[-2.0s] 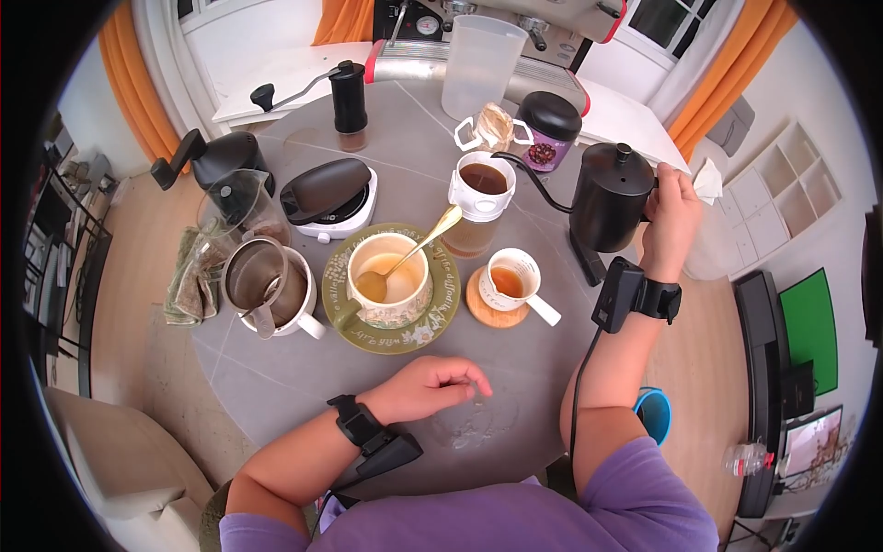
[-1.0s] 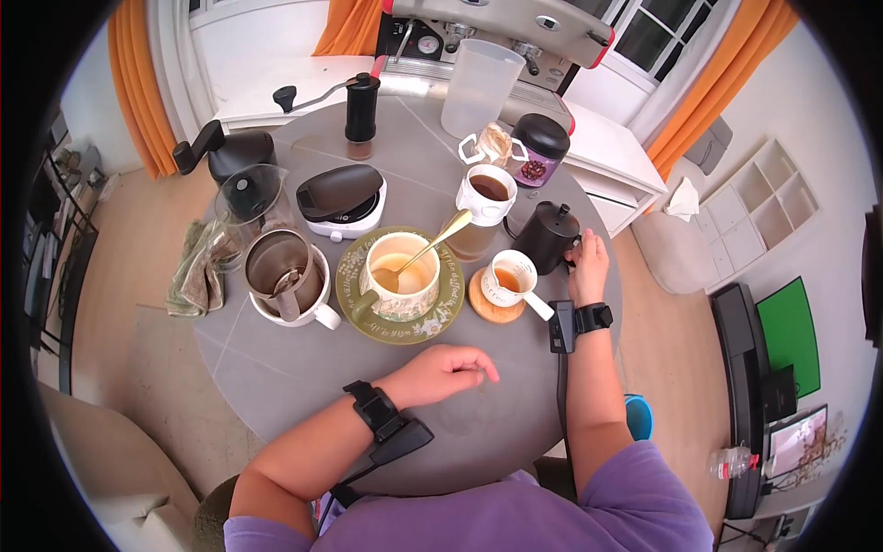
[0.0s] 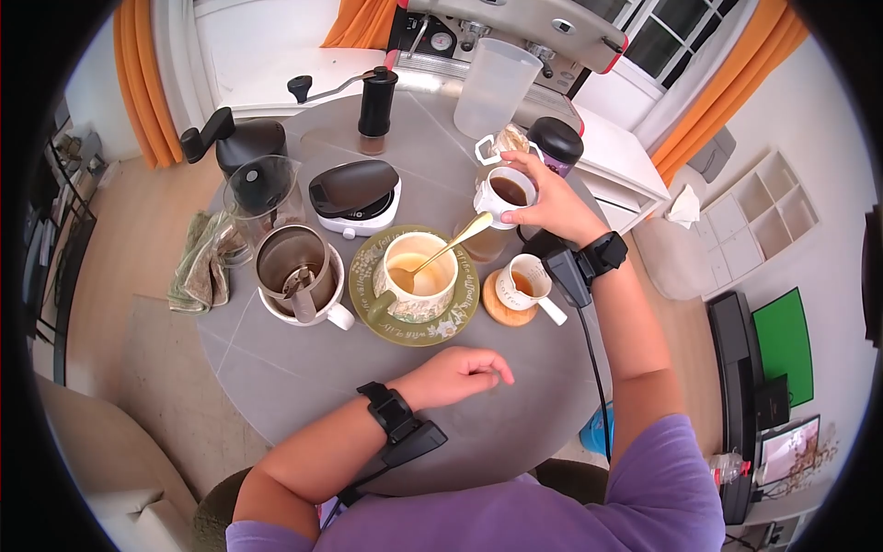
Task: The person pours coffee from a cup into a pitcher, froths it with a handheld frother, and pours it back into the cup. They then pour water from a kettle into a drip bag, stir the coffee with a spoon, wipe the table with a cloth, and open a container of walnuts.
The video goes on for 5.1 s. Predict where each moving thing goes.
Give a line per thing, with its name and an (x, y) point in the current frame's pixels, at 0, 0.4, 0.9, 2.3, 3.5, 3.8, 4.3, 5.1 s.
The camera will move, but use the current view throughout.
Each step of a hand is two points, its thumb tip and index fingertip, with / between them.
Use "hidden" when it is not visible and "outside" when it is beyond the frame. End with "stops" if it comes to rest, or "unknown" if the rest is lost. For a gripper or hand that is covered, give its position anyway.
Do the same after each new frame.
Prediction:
black gooseneck kettle: (544, 243) (544, 243) (544, 243) (544, 243) (544, 243) (544, 243) (544, 243) (569, 255)

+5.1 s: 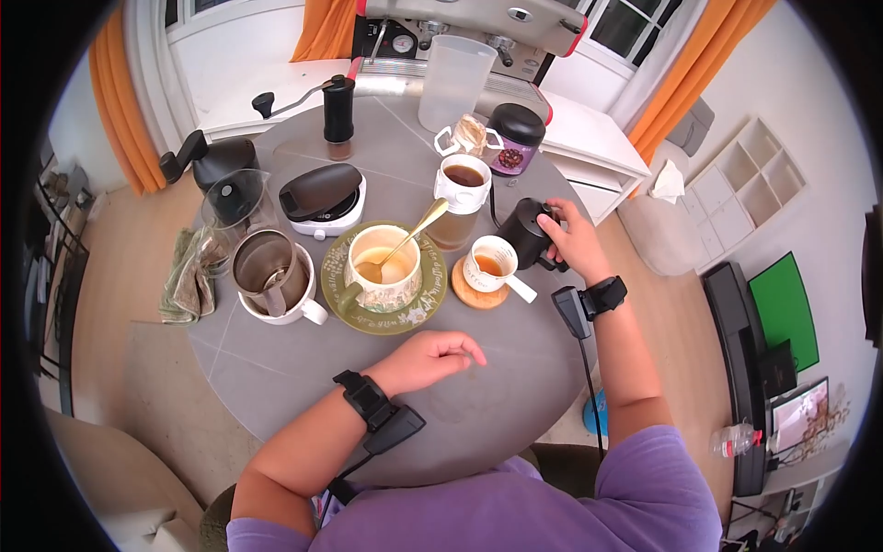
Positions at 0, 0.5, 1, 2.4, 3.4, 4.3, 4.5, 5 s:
black gooseneck kettle: (528, 232) (493, 230) stops
white patterned cup: (462, 184) (462, 184) (462, 183) (465, 182) (504, 181) (537, 253) stops
right hand: (541, 220)/(549, 206) (503, 201)/(520, 156) (460, 199)/(469, 148) (461, 197)/(475, 150) (504, 202)/(522, 144) (540, 276)/(546, 212) (541, 273)/(545, 212) (538, 266)/(536, 215)

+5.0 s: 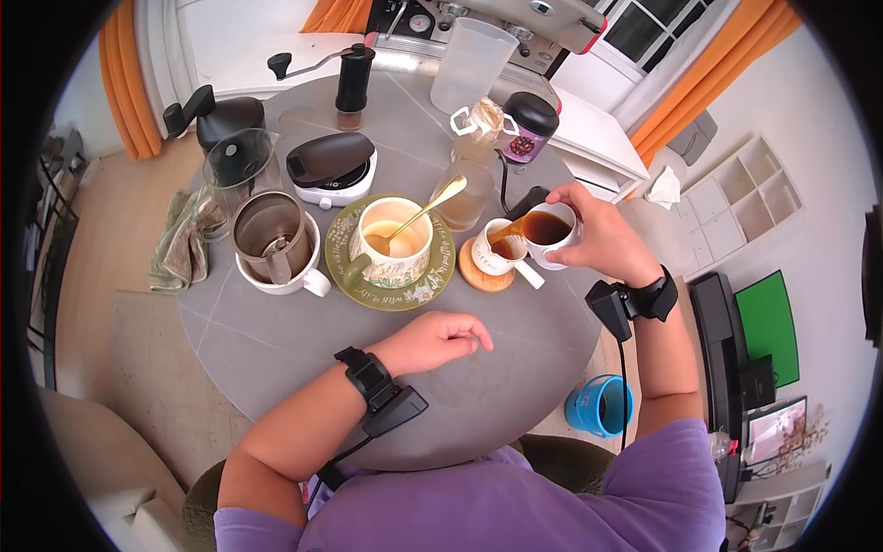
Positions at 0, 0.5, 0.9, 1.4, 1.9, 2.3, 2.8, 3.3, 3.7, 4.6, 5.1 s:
white patterned cup: (550, 235) (548, 235) (544, 233) (538, 236) (555, 219) (500, 151) (478, 162) stops
small white pitcher with straight handle: (498, 247) (498, 247) (498, 247) (498, 247) (498, 247) (498, 247) (498, 247) (498, 247) (498, 247) (500, 247) (530, 215)
right hand: (554, 252)/(555, 201) (556, 258)/(552, 207) (555, 258)/(548, 207) (552, 255)/(539, 210) (561, 237)/(556, 185) (502, 170)/(506, 116) (482, 184)/(481, 130) (486, 185)/(477, 132) (537, 194)/(534, 182) (534, 265)/(512, 278) (570, 235)/(544, 247)

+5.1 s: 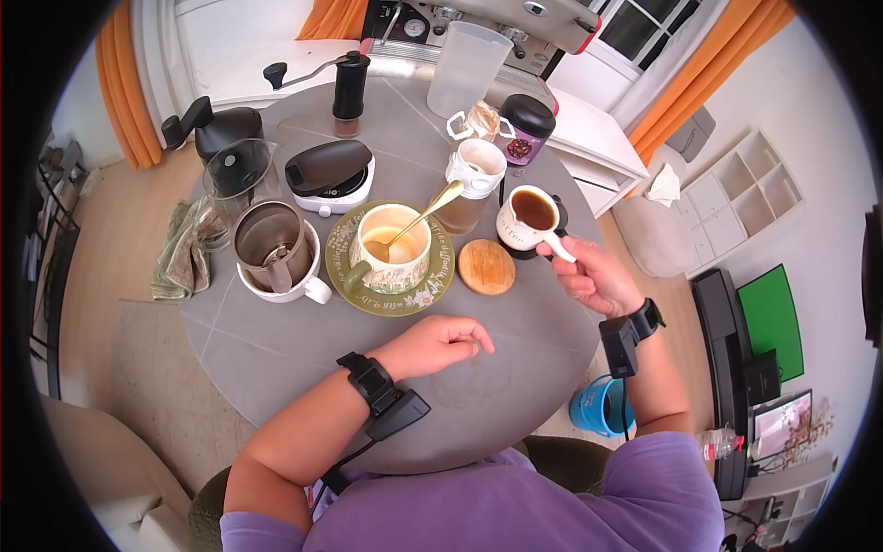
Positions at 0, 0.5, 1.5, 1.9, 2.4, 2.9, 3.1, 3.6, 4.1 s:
small white pitcher with straight handle: (527, 218) (521, 146) (504, 134) (504, 133) (503, 130) (498, 132) stops
right hand: (568, 237)/(542, 250) (567, 161)/(539, 177) (544, 146)/(523, 160) (542, 146)/(521, 158) (540, 143)/(519, 155) stops

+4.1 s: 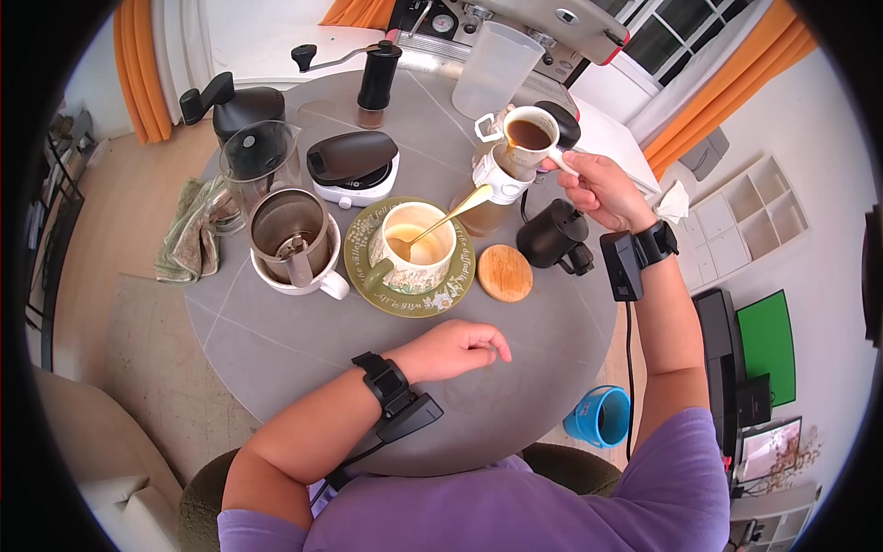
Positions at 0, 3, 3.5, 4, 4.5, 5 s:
small white pitcher with straight handle: (528, 138) (543, 130) stops

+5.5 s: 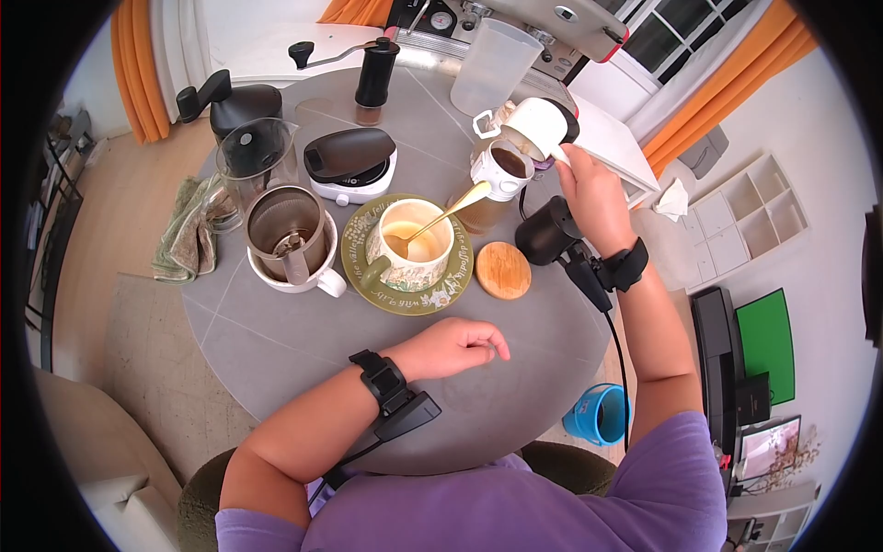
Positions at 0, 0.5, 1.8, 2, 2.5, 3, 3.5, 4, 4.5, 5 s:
small white pitcher with straight handle: (535, 128) (542, 133) (517, 259) stops
right hand: (559, 166)/(566, 150) (564, 172)/(569, 156) (552, 283)/(525, 290) (552, 281)/(524, 290) (555, 294)/(532, 308) (567, 290)/(535, 309) (572, 287)/(539, 307) (582, 290)/(556, 308) (571, 199)/(581, 158) (507, 195)/(506, 133)

